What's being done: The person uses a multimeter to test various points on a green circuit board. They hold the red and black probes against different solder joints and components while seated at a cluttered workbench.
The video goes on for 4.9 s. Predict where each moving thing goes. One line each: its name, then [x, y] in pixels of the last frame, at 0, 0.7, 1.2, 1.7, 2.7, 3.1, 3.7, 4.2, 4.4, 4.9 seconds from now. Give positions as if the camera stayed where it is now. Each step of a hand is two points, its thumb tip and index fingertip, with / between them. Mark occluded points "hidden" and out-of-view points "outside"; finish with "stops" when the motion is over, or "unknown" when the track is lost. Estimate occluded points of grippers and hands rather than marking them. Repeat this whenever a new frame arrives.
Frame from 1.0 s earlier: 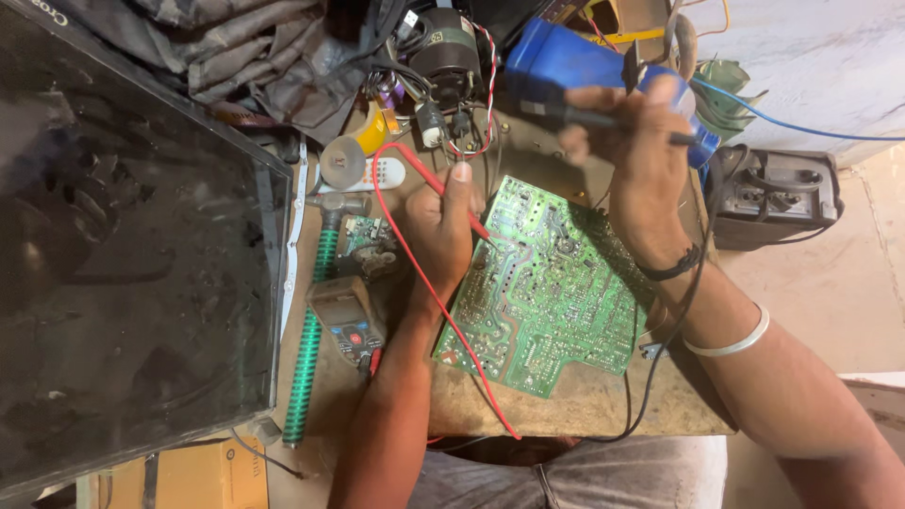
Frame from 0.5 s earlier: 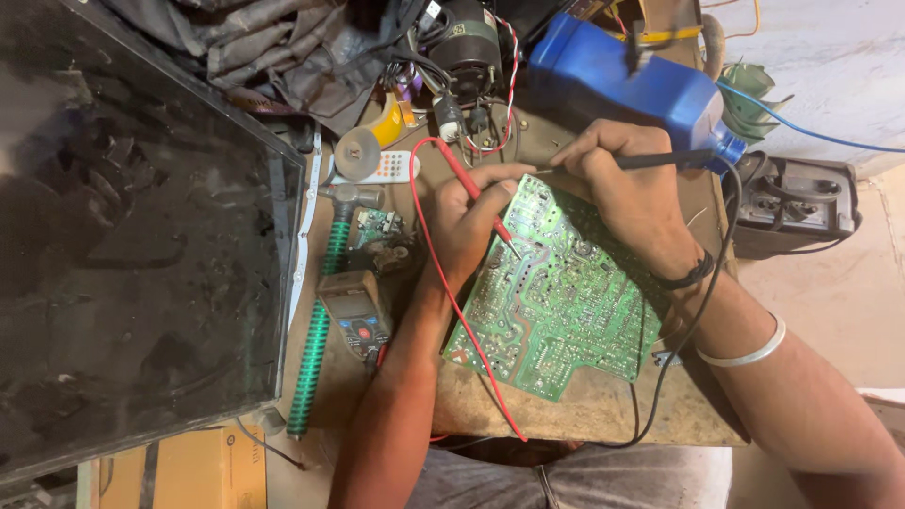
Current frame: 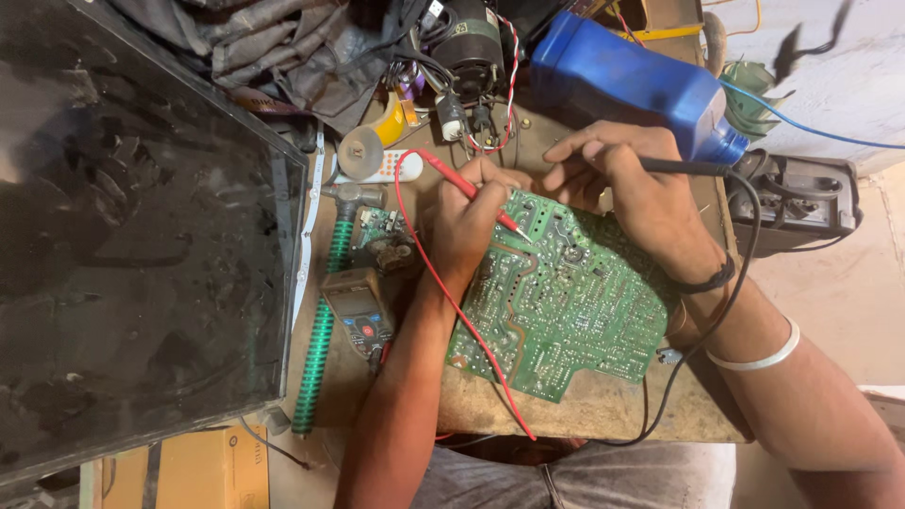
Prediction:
red multimeter probe: [471, 191] [467, 193] [467, 189] [471, 194] [464, 200] [392, 208] [368, 207] [369, 203] [374, 204] [414, 174]
black multimeter probe: [658, 165] [647, 164] [606, 222] [624, 221] [527, 148] [401, 189] [385, 192] [389, 190] [399, 193] [418, 135]
green circuit board: [563, 294] [557, 292] [549, 301] [558, 300] [545, 289] stops
left hand: [499, 190]/[510, 193] [501, 188]/[512, 193] [498, 184]/[505, 196] [500, 181]/[515, 190] [485, 170]/[514, 140] [375, 177]/[412, 181] [359, 176]/[400, 186] [359, 173]/[403, 182] [369, 171]/[412, 183] [423, 145]/[456, 171]
right hand: [602, 144]/[557, 159] [598, 146]/[554, 158] [539, 173]/[527, 166] [562, 211]/[536, 212] [512, 187]/[538, 180] [439, 153]/[442, 139] [417, 117]/[432, 117] [420, 122]/[434, 120] [412, 119]/[419, 109] [586, 197]/[586, 188]

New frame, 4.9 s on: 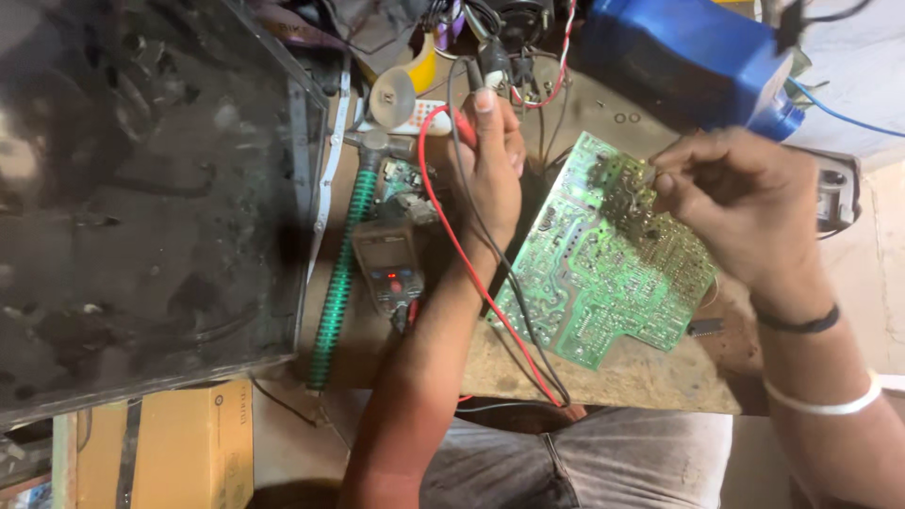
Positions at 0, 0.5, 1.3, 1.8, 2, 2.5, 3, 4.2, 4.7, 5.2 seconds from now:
red multimeter probe: [465, 129] [551, 186] [479, 171] [491, 187] [488, 174] [534, 186] [584, 260] [527, 202] [533, 197] [542, 189]
black multimeter probe: [477, 85] [587, 167] [474, 157] [485, 176] [484, 164] [534, 170] [594, 249] [529, 192] [534, 185] [543, 178]
small blade in yellow wrapper: [649, 173] [636, 188] [617, 176] [624, 197] [606, 204] [612, 235] [620, 247] [657, 224] [589, 254] [587, 255]
left hand: [483, 97]/[511, 131] [622, 195]/[614, 173] [505, 143]/[547, 159] [509, 150]/[539, 104] [514, 130]/[545, 97] [570, 148]/[580, 147] [653, 261]/[659, 223] [594, 173]/[585, 161] [578, 161]/[573, 150] [589, 165]/[572, 138]
right hand: [656, 178]/[657, 168] [638, 196]/[654, 191] [624, 208]/[627, 200] [628, 212]/[642, 209] [617, 205]/[631, 197] [624, 245]/[629, 236] [637, 236]/[657, 186] [658, 231]/[667, 223] [603, 274]/[602, 260] [599, 279]/[599, 263]

